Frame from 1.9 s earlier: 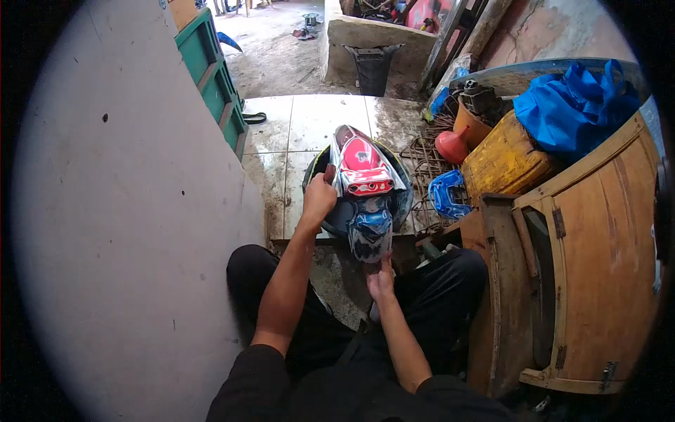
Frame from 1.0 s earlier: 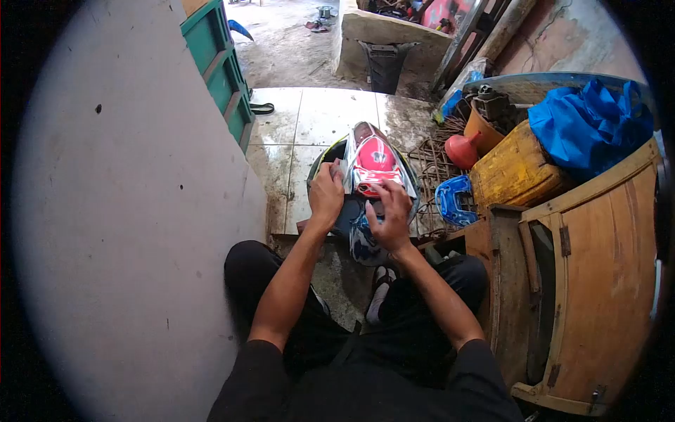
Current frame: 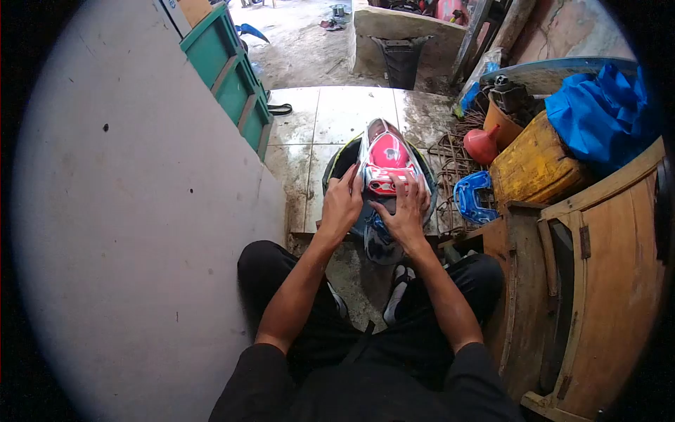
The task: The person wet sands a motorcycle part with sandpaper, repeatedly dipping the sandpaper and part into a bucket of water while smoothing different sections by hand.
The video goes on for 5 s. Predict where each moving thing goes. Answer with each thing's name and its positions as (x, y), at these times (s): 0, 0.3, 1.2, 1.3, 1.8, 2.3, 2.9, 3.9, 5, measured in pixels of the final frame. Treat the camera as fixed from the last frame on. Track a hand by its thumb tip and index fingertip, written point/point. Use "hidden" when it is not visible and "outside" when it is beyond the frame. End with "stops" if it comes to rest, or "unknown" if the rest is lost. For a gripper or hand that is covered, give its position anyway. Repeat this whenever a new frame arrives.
folded brown sandpaper: (353, 173) (364, 181) (364, 174) (363, 184) (364, 180) (362, 181) (368, 176) (365, 178) (363, 179)
left hand: (363, 178)/(354, 168) (369, 185)/(368, 179) (372, 179)/(370, 176) (373, 189)/(371, 185) (365, 183)/(365, 177) (367, 186)/(369, 182) (369, 183)/(368, 175) (366, 182)/(367, 180) (370, 185)/(369, 185)

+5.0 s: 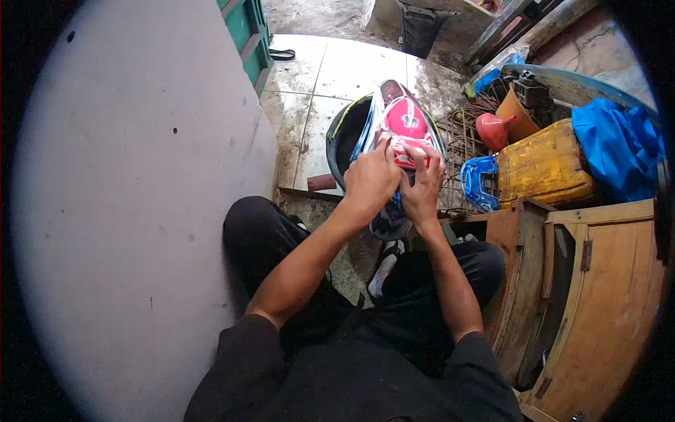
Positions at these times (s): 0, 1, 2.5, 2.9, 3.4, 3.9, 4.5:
folded brown sandpaper: (383, 141) (378, 159) (375, 145) (377, 147) (379, 153) (377, 162) (378, 152)
left hand: (391, 149)/(387, 148) (383, 163)/(387, 166) (378, 150)/(384, 165) (382, 150)/(386, 157) (382, 156)/(385, 163) (384, 164)/(385, 166) (378, 155)/(385, 155)

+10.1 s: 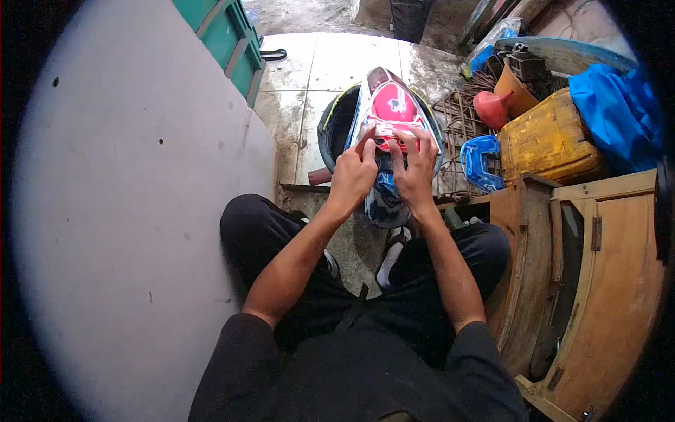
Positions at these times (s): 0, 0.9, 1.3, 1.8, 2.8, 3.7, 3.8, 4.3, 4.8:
left hand: (370, 141)/(371, 138) (376, 141)/(374, 132) (375, 140)/(371, 151) (373, 136)/(368, 151) (367, 134)/(360, 155) (368, 133)/(367, 152) (369, 136)/(364, 152) (368, 140)/(363, 158) (367, 139)/(361, 149)

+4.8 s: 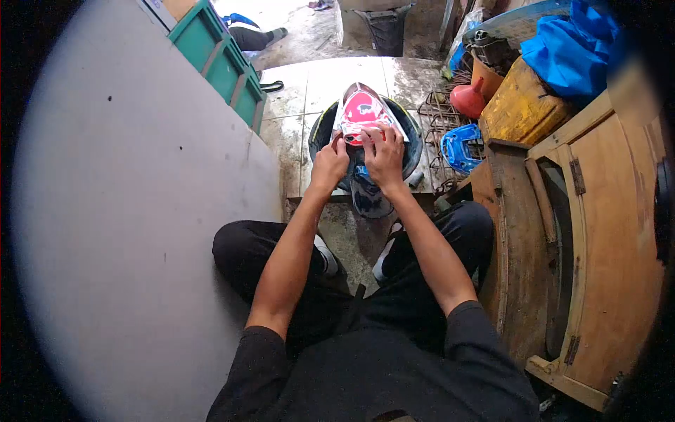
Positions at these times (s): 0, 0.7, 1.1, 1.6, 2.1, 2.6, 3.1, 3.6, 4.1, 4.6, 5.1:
folded brown sandpaper: (336, 137) (339, 135) (338, 131) (337, 128) (339, 127) (343, 118) (338, 124) (339, 125) (339, 129) (340, 122) (338, 130)
left hand: (340, 139)/(341, 150) (343, 132)/(346, 151) (343, 128)/(346, 143) (343, 126)/(349, 151) (345, 124)/(350, 150) (343, 121)/(349, 145) (340, 126)/(346, 143) (342, 127)/(348, 150) (341, 132)/(354, 156) (339, 124)/(354, 151) (340, 132)/(349, 148)

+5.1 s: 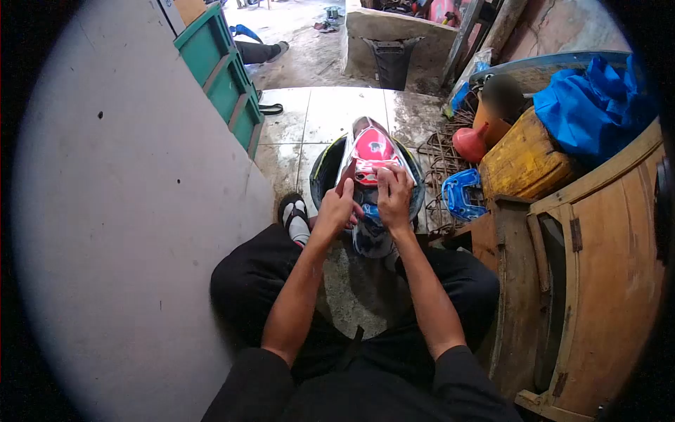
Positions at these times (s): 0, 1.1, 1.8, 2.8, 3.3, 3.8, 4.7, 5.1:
left hand: (351, 178)/(357, 193) (348, 166)/(357, 189) (350, 166)/(351, 163) (361, 176)/(366, 185) (352, 191)/(345, 172) (351, 182)/(344, 165) (349, 190)/(342, 171) (349, 186)/(341, 165)

